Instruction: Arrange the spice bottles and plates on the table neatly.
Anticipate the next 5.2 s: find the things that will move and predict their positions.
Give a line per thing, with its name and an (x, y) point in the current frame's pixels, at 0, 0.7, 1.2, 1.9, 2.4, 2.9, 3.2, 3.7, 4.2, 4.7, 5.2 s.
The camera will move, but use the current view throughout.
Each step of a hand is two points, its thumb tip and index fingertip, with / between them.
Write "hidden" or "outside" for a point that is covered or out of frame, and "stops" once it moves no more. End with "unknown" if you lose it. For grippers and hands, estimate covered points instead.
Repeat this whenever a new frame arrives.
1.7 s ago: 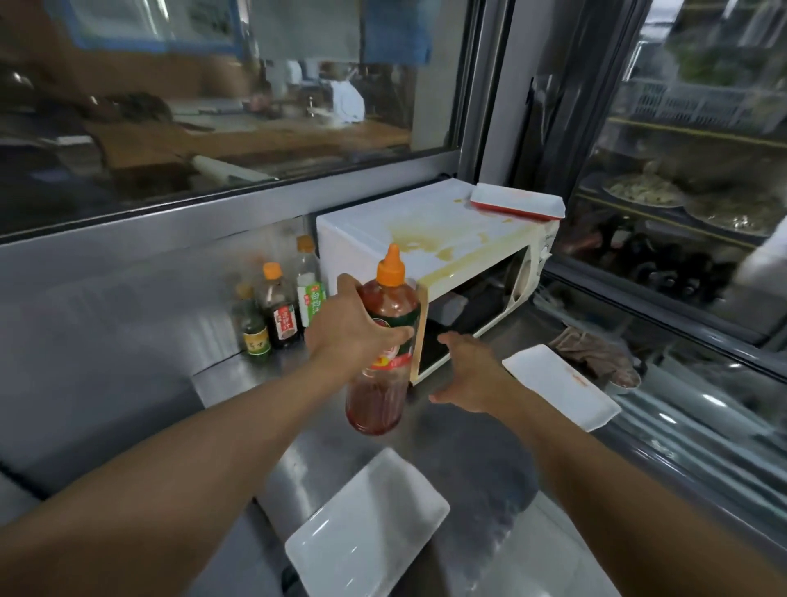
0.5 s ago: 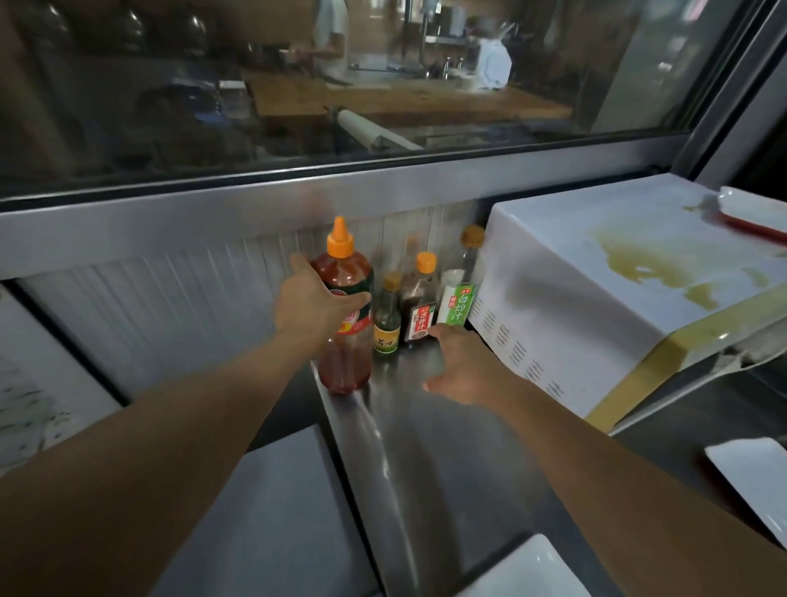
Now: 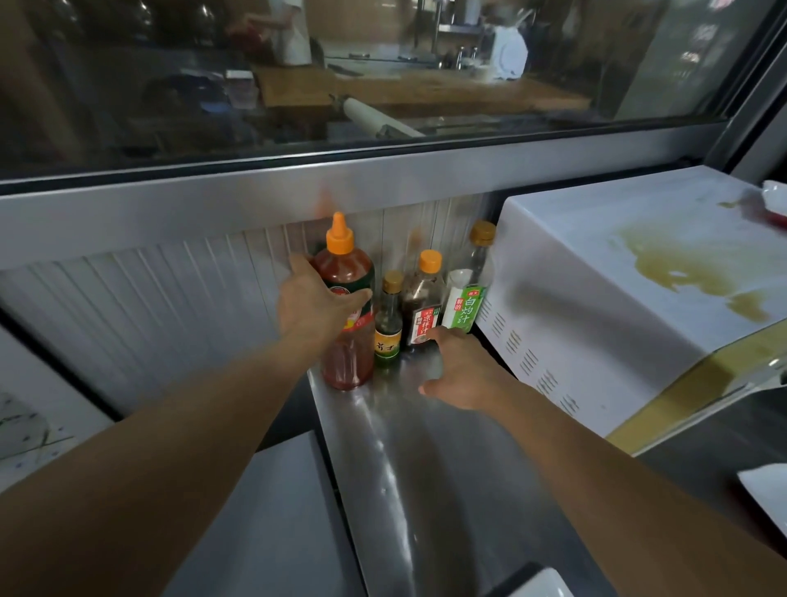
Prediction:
white rectangular plate with red underside: (776, 201) (776, 201) (776, 201) (776, 201) (776, 201) (776, 201) (776, 201) outside (751, 243) outside outside
left hand: (369, 291)/(318, 265) (379, 418)/(358, 361) (494, 507)/(484, 418) outside/(759, 542) outside outside outside outside (770, 225)/(749, 203) outside outside
right hand: (417, 387)/(425, 332) (460, 438)/(463, 357) (620, 552)/(602, 447) outside outside outside outside outside outside outside outside

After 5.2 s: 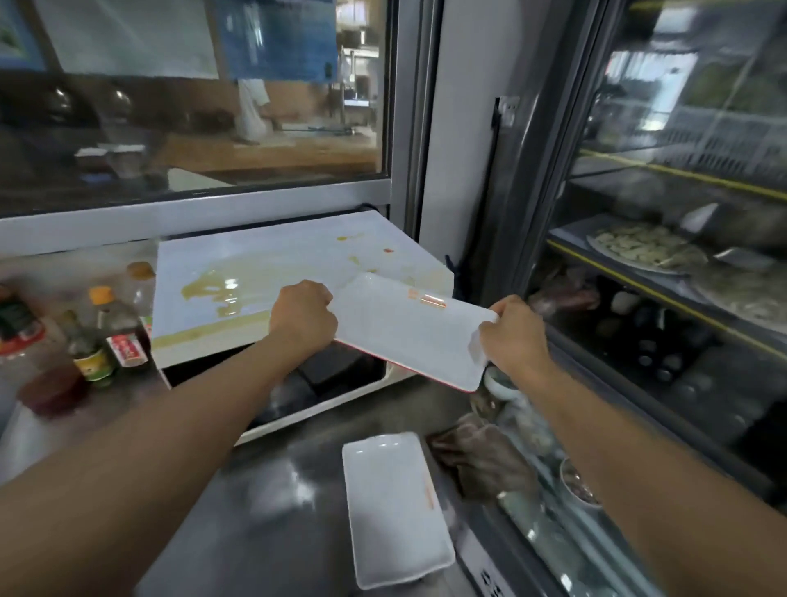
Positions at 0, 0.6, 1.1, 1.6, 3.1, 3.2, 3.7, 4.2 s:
white rectangular plate with red underside: (409, 330) (394, 480) (392, 503) (390, 501) (275, 513) (235, 524) outside outside
white rectangular plate with red underside: (395, 508) (395, 508) (395, 508) hidden (316, 531) (290, 533) (143, 588) hidden
left hand: (313, 313)/(325, 302) (305, 436)/(325, 427) (327, 444)/(342, 440) (350, 434)/(363, 431) (175, 520)/(176, 526) (123, 550)/(122, 562) outside outside
right hand: (493, 324)/(492, 315) (485, 495)/(483, 487) (464, 543)/(473, 537) (455, 553)/(467, 560) (356, 503)/(371, 501) (322, 501)/(336, 496) (132, 526)/(142, 528) (112, 550)/(118, 554)

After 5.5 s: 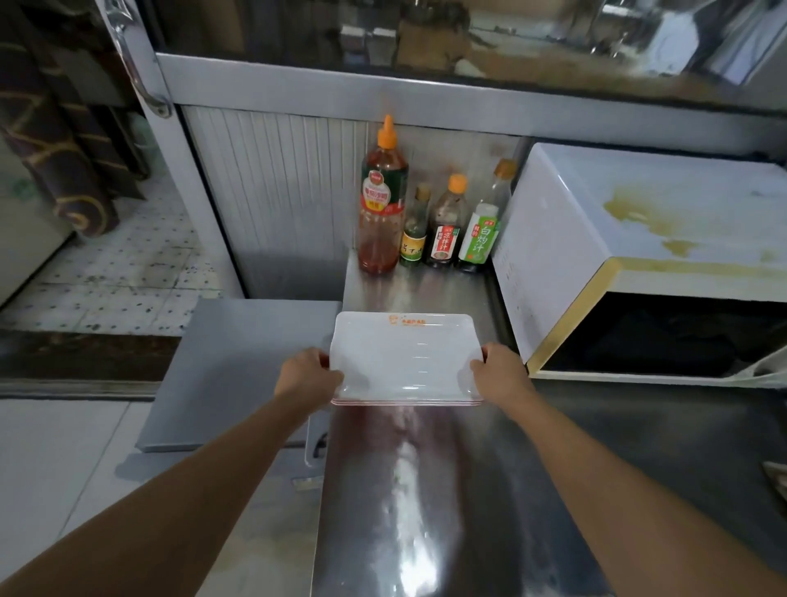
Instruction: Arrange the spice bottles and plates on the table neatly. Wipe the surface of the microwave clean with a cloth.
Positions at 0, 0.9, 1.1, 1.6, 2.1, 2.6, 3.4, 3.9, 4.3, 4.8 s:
white rectangular plate with red underside: (406, 357) (390, 299) (392, 297) (393, 290) stops
white rectangular plate with red underside: (406, 402) (397, 315) (399, 313) (398, 307) hidden hidden hidden hidden hidden hidden
brown cleaning cloth: (777, 480) (777, 480) (777, 480) (777, 480) (777, 480) (777, 480) (777, 480) outside outside outside
left hand: (336, 373)/(335, 371) (341, 305)/(339, 306) (343, 303)/(340, 303) (352, 310)/(335, 290) (383, 381)/(376, 343) (523, 450)/(515, 390) outside (781, 513)/(774, 473) outside outside
right hand: (479, 358)/(479, 359) (443, 295)/(445, 296) (446, 292)/(447, 293) (432, 308)/(445, 287) (458, 381)/(472, 334) (611, 483)/(631, 417) outside outside outside outside

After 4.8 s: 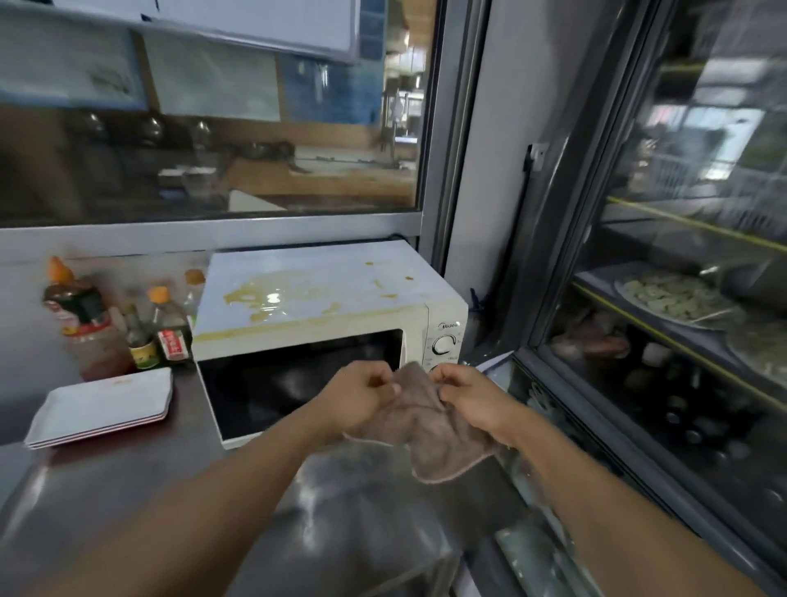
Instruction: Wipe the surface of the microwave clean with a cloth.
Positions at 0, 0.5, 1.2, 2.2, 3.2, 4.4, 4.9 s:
brown cleaning cloth: (421, 425) (374, 364) (438, 285) (401, 288) (360, 289) (315, 267) (273, 292)
left hand: (398, 390)/(388, 397) (344, 306)/(337, 324) (406, 261)/(403, 265) (352, 260)/(354, 248) (312, 256)/(314, 250) (239, 271)/(255, 260) (214, 273)/(225, 264)
right hand: (435, 389)/(422, 392) (411, 345)/(412, 341) (447, 246)/(453, 250) (396, 265)/(396, 253) (348, 282)/(333, 265) (302, 255)/(290, 247) (259, 279)/(242, 268)

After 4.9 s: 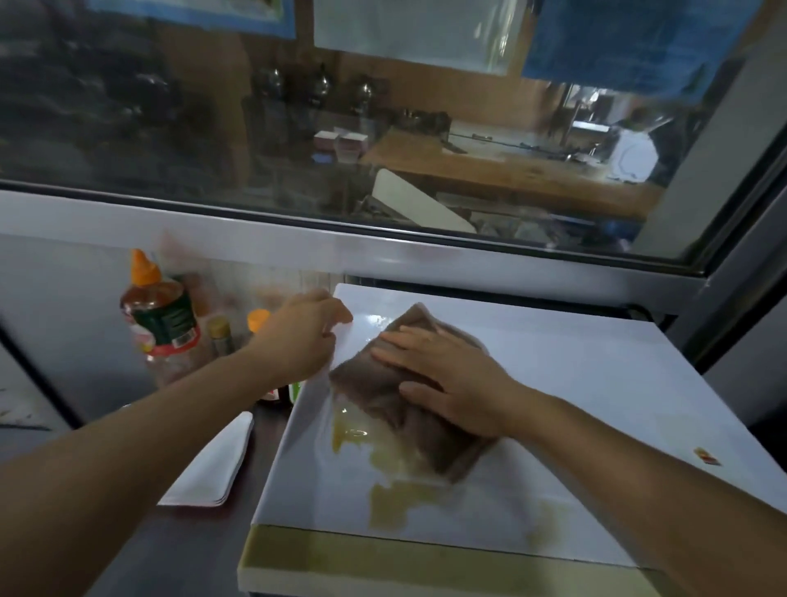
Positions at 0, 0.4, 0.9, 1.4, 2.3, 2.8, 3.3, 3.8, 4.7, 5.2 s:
brown cleaning cloth: (412, 391) (394, 344) (360, 320) (343, 486) (666, 487) (587, 551) (695, 443) (745, 520) (534, 548) (363, 520)
left hand: (329, 330)/(350, 313) (322, 331)/(328, 311) (277, 344)/(294, 311) (281, 370)/(301, 337) (417, 436)/(443, 404) (429, 457)/(444, 422) (552, 482)/(553, 444) (549, 484)/(551, 452) (280, 513)/(314, 469) (160, 519)/(228, 451)
right hand: (398, 377)/(373, 340) (357, 345)/(350, 304) (333, 297)/(325, 295) (301, 498)/(279, 436) (633, 465)/(617, 408) (558, 542)/(538, 450) (697, 417)/(679, 381) (745, 502)/(723, 437) outside/(479, 515) (279, 592)/(289, 487)

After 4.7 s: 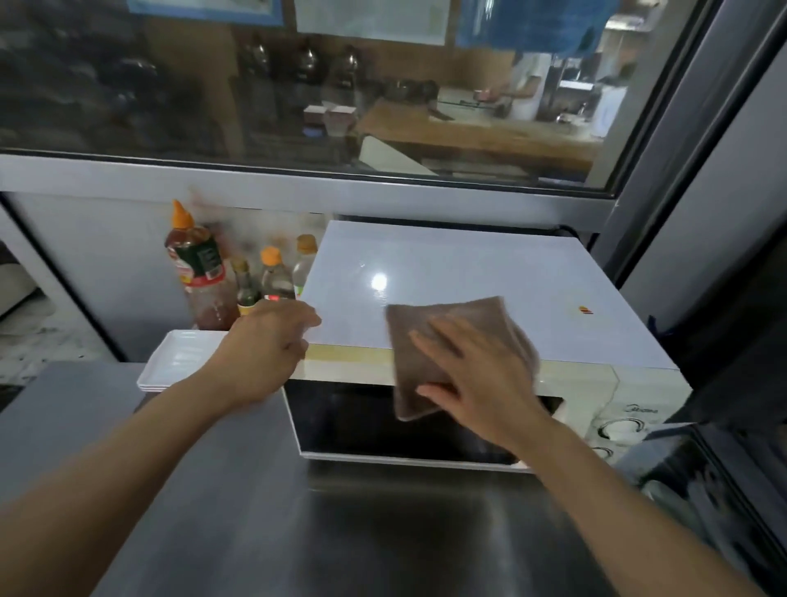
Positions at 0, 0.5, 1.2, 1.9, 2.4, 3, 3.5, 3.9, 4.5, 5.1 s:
brown cleaning cloth: (457, 354) (350, 343) (334, 315) (354, 245) (428, 262) (481, 305) (473, 322) (467, 322) (486, 293) (507, 277)
left hand: (298, 338)/(318, 317) (227, 338)/(263, 303) (250, 292)/(271, 267) (292, 279)/(296, 252) (324, 272)/(333, 256) (363, 273)/(373, 255) (365, 297)/(381, 282) (426, 292)/(412, 285) (438, 252)/(428, 250) (465, 247)/(445, 252)
right hand: (425, 395)/(425, 341) (302, 384)/(303, 327) (286, 313)/(285, 308) (317, 247)/(310, 235) (397, 259)/(393, 236) (452, 301)/(442, 270) (436, 310)/(437, 275) (499, 306)/(523, 315) (532, 259)/(538, 239) (565, 258)/(577, 257)

